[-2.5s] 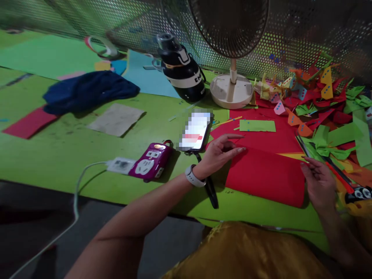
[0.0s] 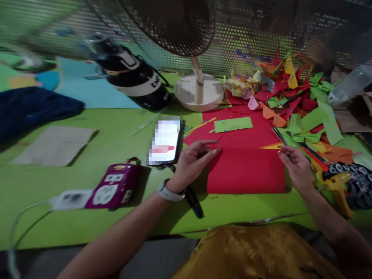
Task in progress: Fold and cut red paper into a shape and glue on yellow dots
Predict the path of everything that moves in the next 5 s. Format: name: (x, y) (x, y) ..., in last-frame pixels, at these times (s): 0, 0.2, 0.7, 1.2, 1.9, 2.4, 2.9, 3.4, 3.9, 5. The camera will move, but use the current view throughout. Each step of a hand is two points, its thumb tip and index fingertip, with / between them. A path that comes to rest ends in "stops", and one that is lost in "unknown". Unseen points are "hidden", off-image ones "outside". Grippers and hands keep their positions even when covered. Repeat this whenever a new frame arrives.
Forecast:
red paper sheet: (246, 170) (250, 172) (249, 177) (247, 177) (247, 177) (246, 179) stops
left hand: (220, 150)/(217, 144) (221, 149)/(220, 144) (220, 158)/(224, 152) (220, 160)/(226, 154) (229, 169)/(245, 166) (236, 178)/(245, 167) (236, 194)/(245, 163) (233, 200)/(243, 162) (233, 206)/(243, 163) (233, 205)/(244, 162)
right hand: (280, 153)/(280, 148) (279, 152)/(281, 147) (271, 156)/(271, 148) (268, 156)/(265, 149) (268, 156)/(266, 149) (259, 172)/(255, 162) (240, 179)/(242, 154) (242, 188)/(242, 161) (240, 195)/(235, 170) (268, 195)/(264, 176)

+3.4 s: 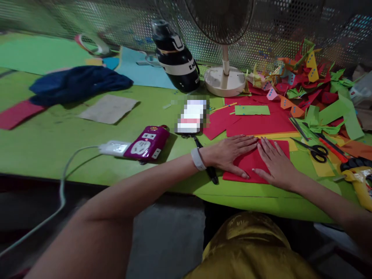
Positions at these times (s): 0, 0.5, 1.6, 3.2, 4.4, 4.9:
red paper sheet: (256, 161) (257, 161) (258, 161) (262, 144) (265, 143) (261, 147)
right hand: (254, 169)/(256, 145) (251, 176)/(249, 150) (280, 181)/(278, 158) (287, 132)/(288, 131) (288, 131)/(290, 129) (280, 135)/(281, 120)

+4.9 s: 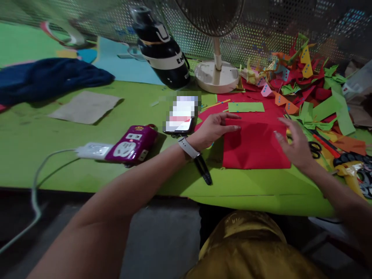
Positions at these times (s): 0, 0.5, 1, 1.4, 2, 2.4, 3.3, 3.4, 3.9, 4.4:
left hand: (242, 128)/(242, 120) (239, 130)/(238, 124) (268, 182)/(269, 145) (257, 193)/(266, 152) (250, 199)/(265, 163) (251, 202)/(266, 165) (248, 204)/(267, 166) (248, 204)/(266, 166) (250, 202)/(265, 166) (233, 202)/(251, 169)
right hand: (275, 133)/(276, 117) (252, 155)/(253, 137) (256, 154)/(253, 137) (258, 154)/(253, 138) (267, 153)/(265, 137) (275, 157)/(276, 160) (278, 169)/(290, 163) (285, 169)/(296, 164) (265, 168)/(273, 164) (264, 170)/(273, 164)

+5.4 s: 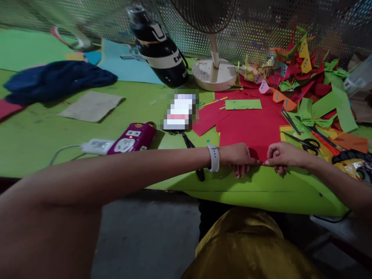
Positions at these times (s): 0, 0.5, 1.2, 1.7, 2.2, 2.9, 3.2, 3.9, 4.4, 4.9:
red paper sheet: (251, 138) (250, 139) (248, 140) (244, 133) stops
red and black utility knife: (326, 141) (326, 141) (326, 141) (323, 140) (321, 139) (314, 130) (302, 142) (298, 154) (299, 155) (298, 157)
left hand: (269, 167)/(247, 174) (263, 169)/(242, 175) (215, 164)/(192, 171) (249, 195)/(265, 164) unknown
right hand: (259, 167)/(269, 161) (260, 167)/(270, 161) (260, 167)/(269, 162) (308, 141)/(306, 142) (321, 130)/(316, 130) (319, 138)/(323, 130) (305, 152)/(310, 145) (298, 157)/(305, 158) (299, 159)/(305, 160) (298, 161)/(304, 162)

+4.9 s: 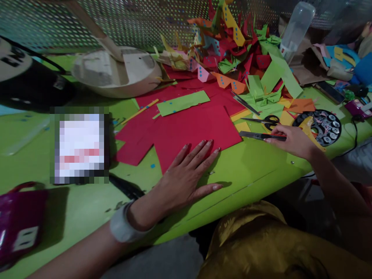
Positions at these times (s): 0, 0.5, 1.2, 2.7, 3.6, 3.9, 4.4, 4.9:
red and black utility knife: (264, 136) (262, 135) (266, 134) (262, 136) (258, 140) (256, 141) (253, 143) (250, 142)
right hand: (267, 140)/(272, 138) (260, 141)/(261, 134) (269, 140)/(271, 133) (261, 140)/(257, 133) (255, 145)/(248, 137) (255, 145)/(248, 138) (254, 147)/(246, 140) (249, 148)/(242, 140)

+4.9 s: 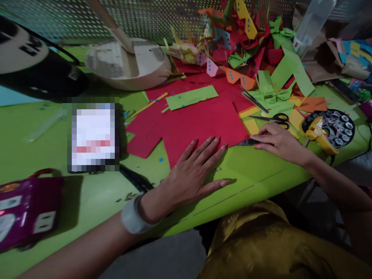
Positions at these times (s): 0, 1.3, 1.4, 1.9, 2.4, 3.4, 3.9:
red and black utility knife: (259, 141) (257, 142) (255, 142) (251, 145) (257, 141) (244, 145) (245, 148)
right hand: (256, 146)/(250, 138) (256, 146)/(250, 138) (253, 147)/(247, 138) (251, 150)/(244, 141) (254, 146)/(248, 138) (245, 151)/(239, 143) (245, 152)/(239, 145)

